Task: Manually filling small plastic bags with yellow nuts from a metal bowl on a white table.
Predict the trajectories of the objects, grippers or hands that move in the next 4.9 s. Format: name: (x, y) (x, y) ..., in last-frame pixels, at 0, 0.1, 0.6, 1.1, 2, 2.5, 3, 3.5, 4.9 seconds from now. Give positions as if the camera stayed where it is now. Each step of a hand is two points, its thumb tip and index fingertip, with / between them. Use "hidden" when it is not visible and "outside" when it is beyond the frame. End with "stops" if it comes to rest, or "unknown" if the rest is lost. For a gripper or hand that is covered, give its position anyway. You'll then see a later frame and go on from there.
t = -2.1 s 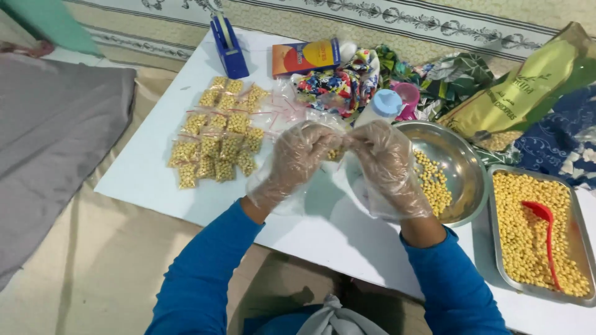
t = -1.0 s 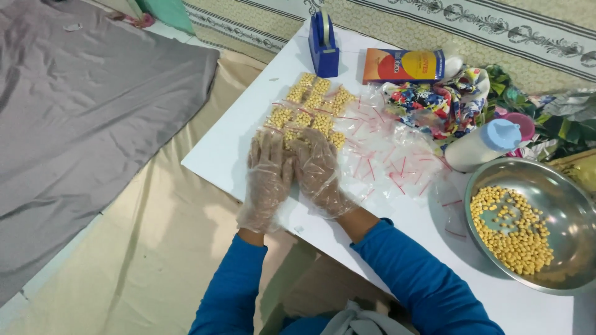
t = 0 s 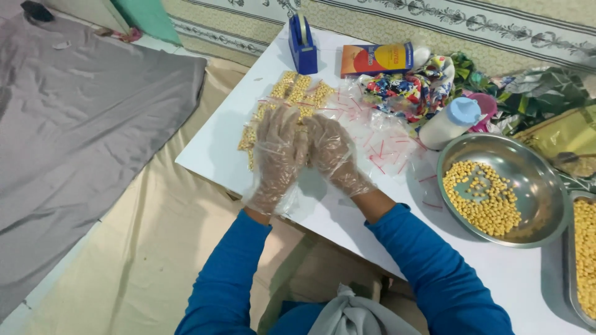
small clear zip bag with red seal: hidden hidden hidden (384, 150) (384, 146) (446, 148) (555, 164) (554, 165) (549, 161)
left hand: (300, 130)/(298, 110) (329, 133)/(329, 116) (382, 154)/(380, 148) (381, 155)/(386, 143) (386, 118)/(385, 118) (445, 140)/(442, 138) (547, 172)/(560, 148) (548, 172)/(557, 143) (546, 168)/(557, 138)
right hand: (307, 137)/(307, 123) (334, 132)/(330, 117) (388, 148)/(391, 143) (381, 148)/(382, 145) (397, 132)/(406, 125) (450, 140)/(453, 134) (550, 160)/(546, 157) (552, 161)/(547, 158) (557, 159)/(548, 158)

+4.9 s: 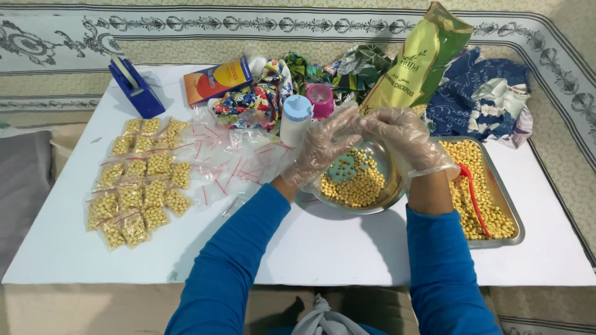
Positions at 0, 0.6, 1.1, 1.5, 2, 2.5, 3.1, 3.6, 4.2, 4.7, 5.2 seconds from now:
small clear zip bag with red seal: (359, 128) (361, 127) (359, 131) (351, 137) (351, 139) (355, 138) (356, 142) (342, 140) (339, 142) (350, 145) (353, 146)
left hand: (359, 134)/(354, 108) (358, 136)/(362, 113) (361, 129)/(354, 122) (350, 126)/(350, 133) (349, 130)/(348, 138) (370, 156)/(358, 121) (362, 148)/(354, 136) (352, 133)/(347, 119) (354, 133)/(343, 119) (361, 147)/(353, 126) (364, 151)/(356, 131)
right hand: (362, 124)/(358, 125) (359, 130)/(357, 125) (352, 129)/(352, 126) (348, 137)/(346, 132) (351, 133)/(353, 132) (368, 132)/(360, 125) (346, 139)/(347, 138) (353, 175)/(361, 152) (355, 173)/(359, 175) (375, 141)/(363, 138) (363, 132)/(355, 122)

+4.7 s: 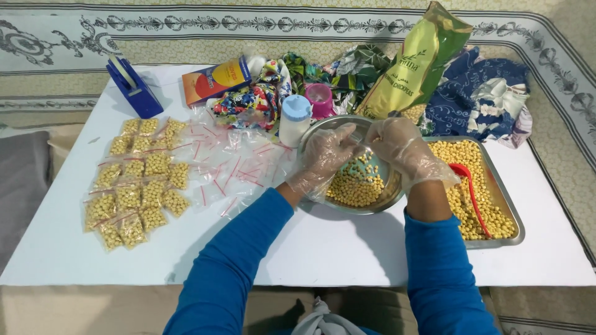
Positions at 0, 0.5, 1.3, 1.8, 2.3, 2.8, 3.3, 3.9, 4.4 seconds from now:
small clear zip bag with red seal: (350, 144) (353, 145) (343, 139) (341, 133) (352, 138) (353, 142) (352, 143) (351, 140) (349, 138)
left hand: (362, 147)/(353, 126) (364, 150)/(357, 131) (362, 138)/(356, 115) (358, 129)/(349, 111) (359, 139)/(356, 124) (364, 145)/(361, 133) (367, 143)/(358, 124) (368, 139)/(362, 123) (362, 130)/(357, 117)
right hand: (375, 141)/(363, 138) (363, 132)/(356, 122) (372, 160)/(374, 160) (349, 164)/(349, 160) (356, 134)/(350, 130) (359, 131)/(350, 122) (359, 129)/(351, 124) (362, 132)/(360, 133) (346, 132)/(344, 130)

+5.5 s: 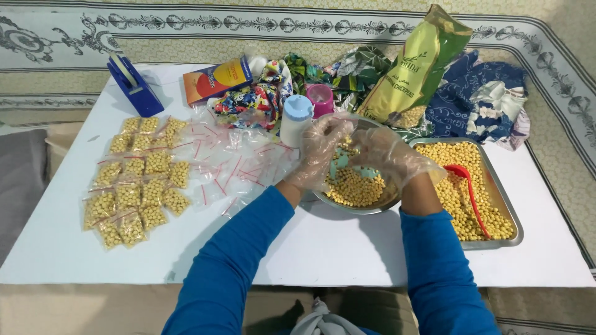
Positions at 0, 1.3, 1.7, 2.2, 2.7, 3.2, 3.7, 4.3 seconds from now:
small clear zip bag with red seal: (343, 142) (344, 134) (345, 135) (351, 140) (352, 140) (335, 133) (335, 135) (347, 143)
left hand: (356, 123)/(351, 115) (361, 130)/(341, 112) (359, 133)/(342, 111) (363, 136)/(355, 113) (355, 138)/(357, 118) (357, 133)/(345, 108) (357, 134)/(345, 108) (366, 145)/(360, 130)
right hand: (364, 168)/(348, 154) (344, 127)/(348, 127) (347, 128)/(351, 130) (353, 128)/(356, 124) (359, 129)/(360, 124) (338, 194)/(335, 176) (342, 184)/(338, 178) (352, 139)/(347, 130)

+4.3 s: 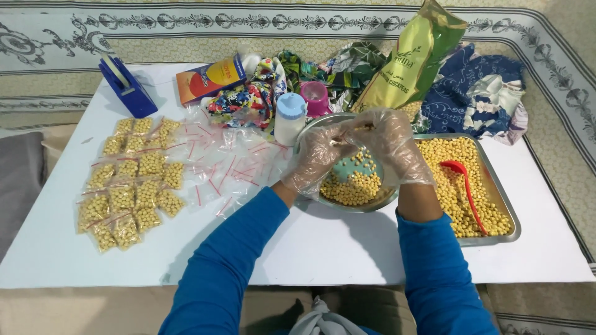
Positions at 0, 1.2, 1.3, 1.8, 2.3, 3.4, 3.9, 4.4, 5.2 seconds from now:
small clear zip bag with red seal: (342, 140) (330, 134) (331, 134) (341, 138) (344, 140) (343, 136) (324, 119) (327, 123) (344, 137)
left hand: (361, 142)/(355, 126) (349, 135)/(342, 113) (349, 137)/(342, 114) (354, 140)/(351, 121) (363, 153)/(359, 136) (359, 136)/(355, 126) (337, 115)/(326, 109) (343, 116)/(334, 107) (364, 138)/(359, 129)
right hand: (347, 136)/(342, 127) (345, 178)/(338, 175) (348, 173)/(341, 173) (363, 139)/(356, 130) (355, 135)/(346, 129) (355, 128)/(345, 123) (334, 181)/(334, 166) (340, 171)/(340, 172) (353, 121)/(343, 118)

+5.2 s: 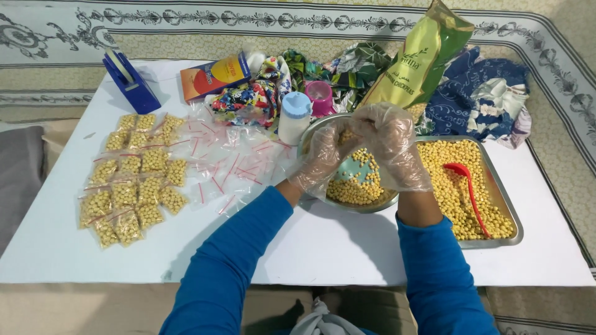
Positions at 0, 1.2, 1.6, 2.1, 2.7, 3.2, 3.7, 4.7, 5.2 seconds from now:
small clear zip bag with red seal: (348, 137) (346, 133) (353, 137) (355, 142) (354, 146) (355, 149) (361, 148) (257, 174) (138, 212)
left hand: (368, 139)/(364, 129) (361, 135)/(357, 120) (355, 127)/(357, 121) (352, 122)/(355, 123) (352, 122)/(354, 125) (358, 131)/(356, 132) (358, 131)/(361, 134) (247, 159)/(255, 158) (107, 200)/(125, 202)
right hand: (358, 122)/(349, 118) (363, 124)/(352, 117) (357, 129)/(353, 117) (366, 133)/(357, 128) (358, 136)/(352, 131) (359, 135)/(353, 128) (370, 133)/(363, 129) (266, 157)/(270, 162) (160, 182)/(166, 182)

